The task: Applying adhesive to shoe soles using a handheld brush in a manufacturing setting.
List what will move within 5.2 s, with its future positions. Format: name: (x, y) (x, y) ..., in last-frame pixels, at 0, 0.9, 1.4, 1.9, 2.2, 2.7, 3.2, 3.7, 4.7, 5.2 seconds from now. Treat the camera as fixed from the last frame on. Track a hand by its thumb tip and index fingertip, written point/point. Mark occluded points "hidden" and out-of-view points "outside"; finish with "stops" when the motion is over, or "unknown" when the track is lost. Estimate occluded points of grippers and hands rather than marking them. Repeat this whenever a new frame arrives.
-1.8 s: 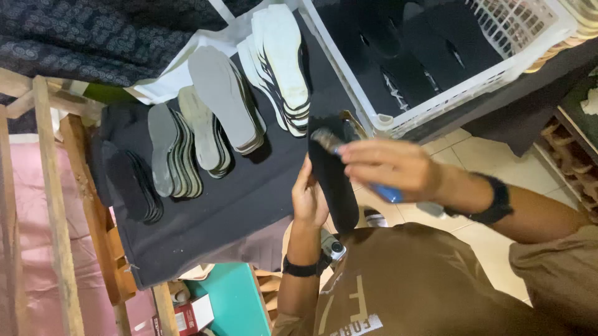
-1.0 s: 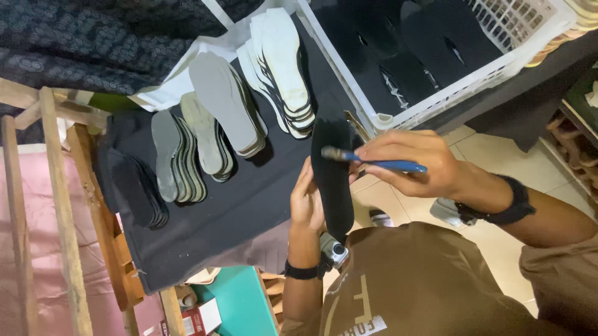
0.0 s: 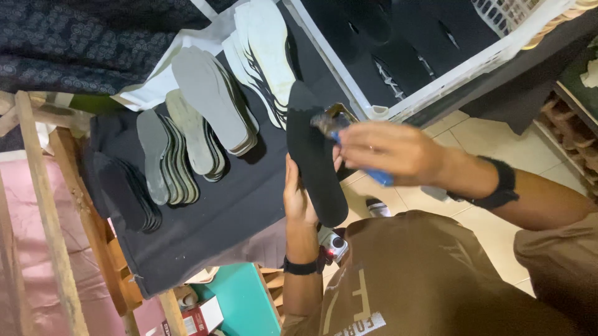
blue-handled brush: (353, 152) (349, 201) (353, 146) (358, 206) (349, 185) (354, 169) (314, 240) (220, 247) (193, 303) (158, 263)
black insole: (314, 154) (307, 158) (318, 155) (303, 136) (307, 132) (316, 139) (267, 156) (198, 200) (190, 221) (189, 245)
left hand: (289, 160)/(302, 138) (281, 159)/(304, 141) (296, 160)/(316, 140) (277, 145)/(302, 125) (280, 142)/(308, 123) (291, 150)/(317, 130) (246, 173)/(266, 150) (185, 211)/(209, 207) (170, 231)/(193, 211) (169, 253)/(187, 232)
right hand: (353, 169)/(347, 154) (350, 213)/(342, 203) (346, 156)/(344, 142) (354, 217)/(350, 210) (351, 196)/(348, 185) (348, 178)/(343, 164) (313, 252)/(305, 240) (222, 257)/(214, 248) (191, 309)/(187, 304) (158, 264)/(149, 261)

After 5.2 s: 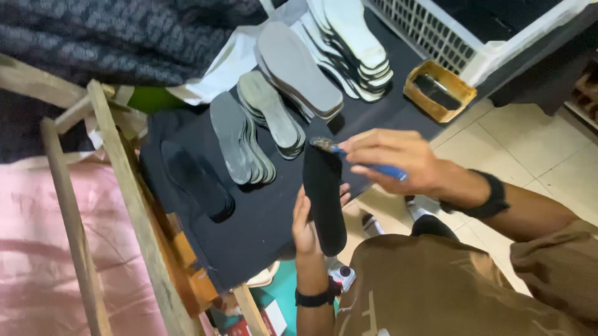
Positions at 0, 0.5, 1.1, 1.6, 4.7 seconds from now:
blue-handled brush: (360, 160) (351, 218) (445, 114) (409, 85) (444, 70)
black insole: (323, 187) (311, 173) (329, 171) (367, 155) outside
left hand: (303, 197)/(317, 175) (292, 182)/(300, 161) (310, 175)/(316, 156) (351, 159)/(354, 138) (377, 134)/(373, 128)
right hand: (353, 167)/(353, 156) (353, 229)/(346, 219) (452, 109)/(452, 97) (444, 97)/(428, 73) outside

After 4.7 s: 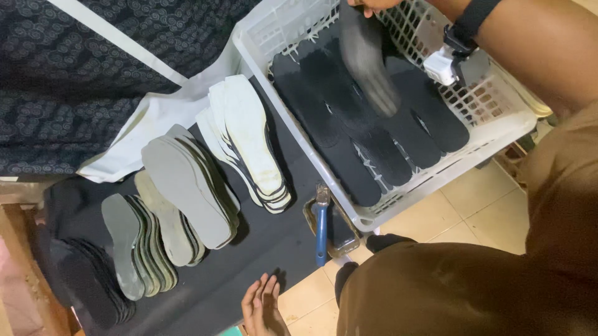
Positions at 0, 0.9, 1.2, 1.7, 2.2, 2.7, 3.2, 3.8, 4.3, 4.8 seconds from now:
blue-handled brush: (321, 227) (321, 227) (321, 227) (321, 227) (321, 227) (321, 227) (321, 227) (321, 227) (321, 227) (332, 218)
black insole: (366, 58) (352, 62) (364, 60) hidden hidden hidden hidden hidden hidden hidden
black insole: (86, 284) (86, 284) (86, 284) (86, 284) (86, 284) (86, 284) (115, 258) (132, 320) (166, 313) (237, 291)
left hand: (255, 298)/(257, 283) (262, 292)/(264, 279) (261, 288)/(263, 275) (235, 303)/(241, 287) outside/(161, 335) (122, 332)/(111, 319) outside/(109, 321) outside outside (197, 325)/(233, 299)
right hand: (398, 27)/(395, 29) (341, 17)/(344, 16) (333, 27)/(331, 16) (372, 81)/(365, 61) unknown

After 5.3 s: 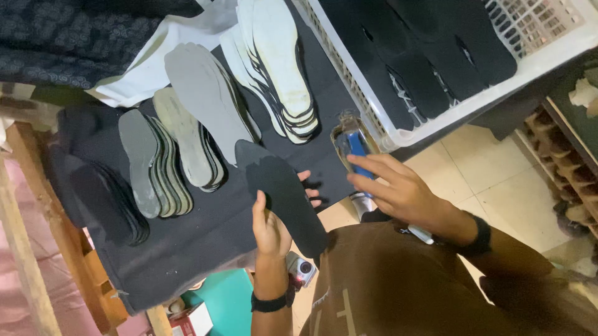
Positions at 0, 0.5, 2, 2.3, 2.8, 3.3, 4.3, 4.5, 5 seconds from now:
blue-handled brush: (357, 151) (368, 176) (364, 219) (350, 177) (336, 219) (306, 201) (355, 213) (372, 182) (356, 202)
black insole: (282, 198) (317, 184) (300, 181) (317, 189) (282, 197) (276, 197) (284, 171) (308, 173) (312, 170)
left hand: (260, 191)/(295, 173) (277, 176)/(329, 155) (272, 179)/(311, 151) (293, 185)/(324, 166) (244, 198)/(280, 169) (233, 196)/(274, 169) (250, 176)/(289, 143) (275, 172)/(315, 142) (287, 169)/(324, 141)
right hand: (369, 191)/(353, 177) (382, 199)/(381, 186) (377, 235)/(369, 223) (363, 203)/(356, 189) (331, 246)/(322, 232) (297, 241)/(289, 228) (364, 238)/(358, 229) (388, 206)/(379, 195) (384, 228)/(375, 216)

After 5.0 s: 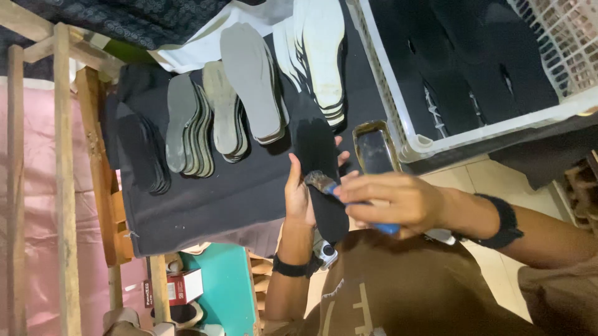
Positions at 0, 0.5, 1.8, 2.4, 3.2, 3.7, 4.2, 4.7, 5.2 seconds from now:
blue-handled brush: (352, 203) (357, 189) (299, 247) (323, 233) (332, 227) (324, 230) (336, 206) (279, 223) (211, 261)
black insole: (318, 165) (318, 170) (267, 167) (282, 161) (287, 164) (282, 162) (274, 158) (249, 168) (186, 181)
left hand: (287, 155)/(327, 136) (283, 165)/(322, 144) (251, 177)/(286, 165) (263, 166)/(298, 153) (268, 171)/(301, 156) (264, 169)/(297, 153) (260, 173)/(296, 155) (230, 183)/(266, 167) (171, 193)/(200, 174)
right hand: (359, 222)/(352, 208) (360, 201)/(353, 189) (301, 259)/(297, 247) (322, 245)/(319, 233) (334, 239)/(327, 227) (325, 239)/(321, 226) (337, 217)/(331, 206) (277, 236)/(274, 224) (214, 277)/(208, 266)

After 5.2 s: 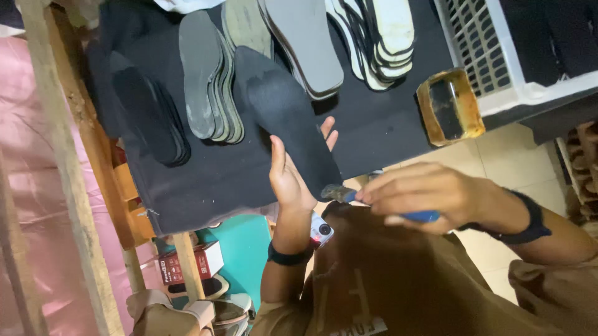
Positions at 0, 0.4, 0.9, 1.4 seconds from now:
blue-handled brush: (380, 204) (358, 155) (405, 159) (416, 88)
black insole: (288, 121) (303, 130) (276, 128) (301, 143)
left hand: (272, 137)/(302, 113) (281, 140)/(311, 124) (254, 133)/(287, 119) (280, 145)/(307, 131)
right hand: (387, 223)/(379, 211) (349, 173)/(353, 158) (403, 169)/(402, 161) (412, 132)/(399, 103)

